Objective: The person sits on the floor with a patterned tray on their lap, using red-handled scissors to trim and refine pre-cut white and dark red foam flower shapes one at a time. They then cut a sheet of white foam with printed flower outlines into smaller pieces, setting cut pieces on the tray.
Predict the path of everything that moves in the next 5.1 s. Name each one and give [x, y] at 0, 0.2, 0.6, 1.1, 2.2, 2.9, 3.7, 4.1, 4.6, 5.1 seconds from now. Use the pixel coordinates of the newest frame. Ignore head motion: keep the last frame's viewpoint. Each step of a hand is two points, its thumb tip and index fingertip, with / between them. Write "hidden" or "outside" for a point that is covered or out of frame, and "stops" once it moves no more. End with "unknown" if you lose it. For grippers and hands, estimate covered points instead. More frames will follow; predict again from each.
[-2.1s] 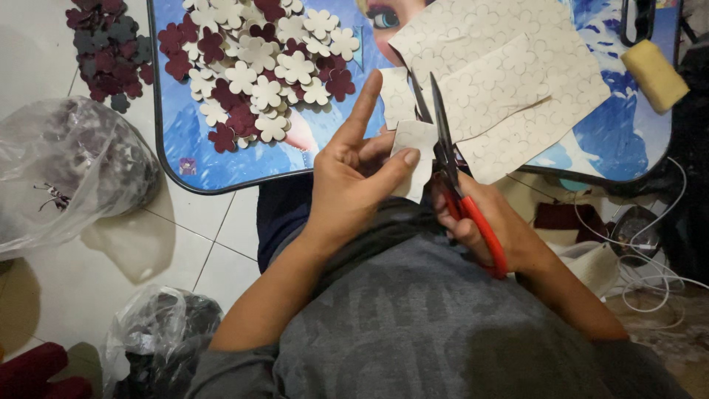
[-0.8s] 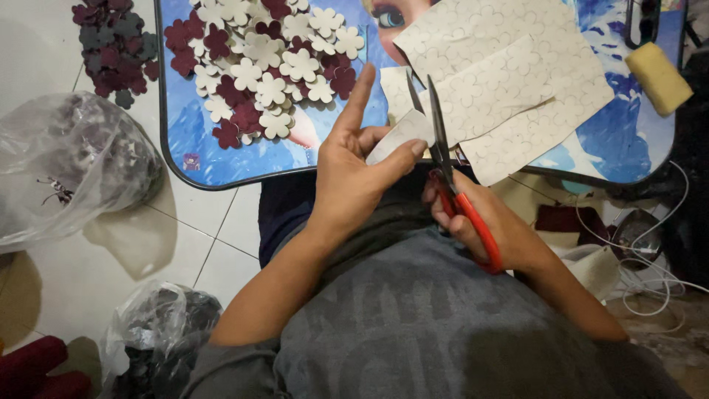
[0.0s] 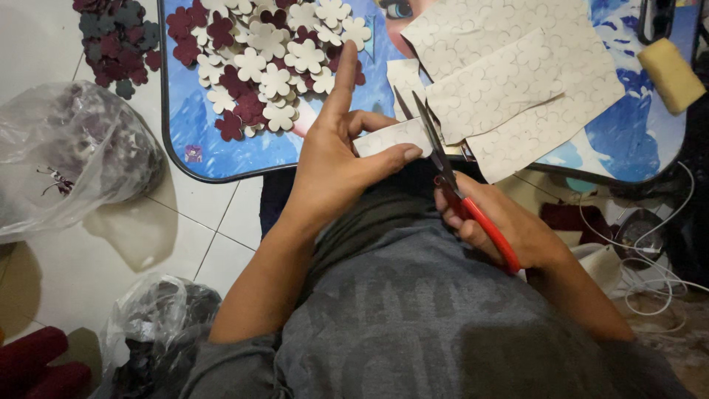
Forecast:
red-handled scissors: [446, 174] [446, 176] [443, 178] [441, 179] [464, 169] [465, 169] [461, 170] [460, 170] [463, 173] [457, 173]
small white foam strip with flower outlines: [392, 140] [388, 139] [384, 135] [382, 132] [443, 154] [444, 162] [436, 161] [433, 162] [433, 171] [421, 173]
left hand: [414, 155]/[350, 45] [405, 152]/[340, 45] [401, 145]/[329, 42] [397, 141]/[325, 43] [438, 153]/[429, 117] [441, 158]/[434, 120] [433, 155]/[429, 120] [429, 154]/[429, 124] [433, 164]/[432, 133] [422, 167]/[422, 136]
right hand: [469, 225]/[444, 213] [462, 227]/[447, 217] [466, 233]/[452, 220] [460, 231]/[454, 222] [480, 232]/[428, 194] [477, 231]/[428, 187] [477, 232]/[433, 186] [472, 230]/[444, 207] [483, 233]/[432, 175] [482, 230]/[449, 210]

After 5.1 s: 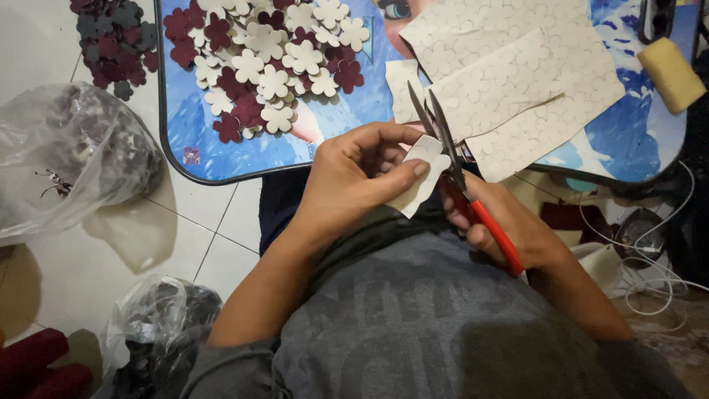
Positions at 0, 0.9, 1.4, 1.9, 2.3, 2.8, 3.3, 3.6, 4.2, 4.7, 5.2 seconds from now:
red-handled scissors: [456, 174] [451, 180] [526, 127] [540, 118] [450, 159] [448, 152] [447, 154] [443, 156] [440, 165] stops
small white foam strip with flower outlines: [420, 174] [400, 173] [418, 176] [416, 137] [394, 113] [398, 118] [396, 117] [386, 114] [382, 106] [394, 112] [396, 110]
left hand: [421, 168]/[422, 137] [402, 163]/[406, 142] [431, 179]/[419, 95] [428, 144]/[432, 122] [405, 122]/[406, 87] [411, 130]/[409, 94] [406, 128]/[412, 103] [400, 130]/[399, 93] [395, 126]/[389, 85] [414, 142]/[403, 92] [410, 143]/[390, 79]
right hand: [482, 231]/[449, 210] [470, 244]/[461, 215] [457, 172]/[465, 157] [477, 153]/[472, 143] [452, 227]/[416, 176] [449, 221]/[416, 178] [453, 224]/[426, 189] [453, 227]/[433, 201] [455, 231]/[438, 209] [456, 222]/[426, 193] [463, 229]/[430, 201]

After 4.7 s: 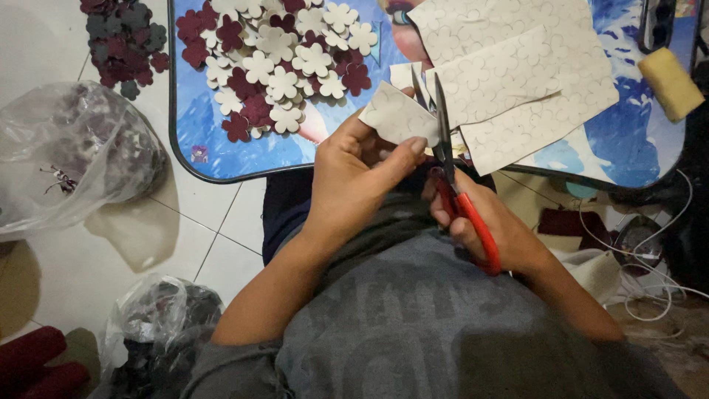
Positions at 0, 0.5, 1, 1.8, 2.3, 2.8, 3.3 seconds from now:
small white foam strip with flower outlines: [399, 115] [401, 113] [404, 113] [409, 117] [406, 115] [417, 143] [419, 143]
left hand: [418, 144]/[408, 96] [415, 146]/[395, 83] [410, 145]/[385, 75] [399, 139]/[365, 71] [410, 148]/[383, 81] [431, 161]/[425, 145] [435, 157]/[428, 141]
right hand: [458, 224]/[428, 196] [465, 230]/[432, 203] [465, 234]/[440, 214] [466, 241]/[453, 222] [469, 233]/[436, 213] [483, 229]/[429, 209] [468, 229]/[427, 202]

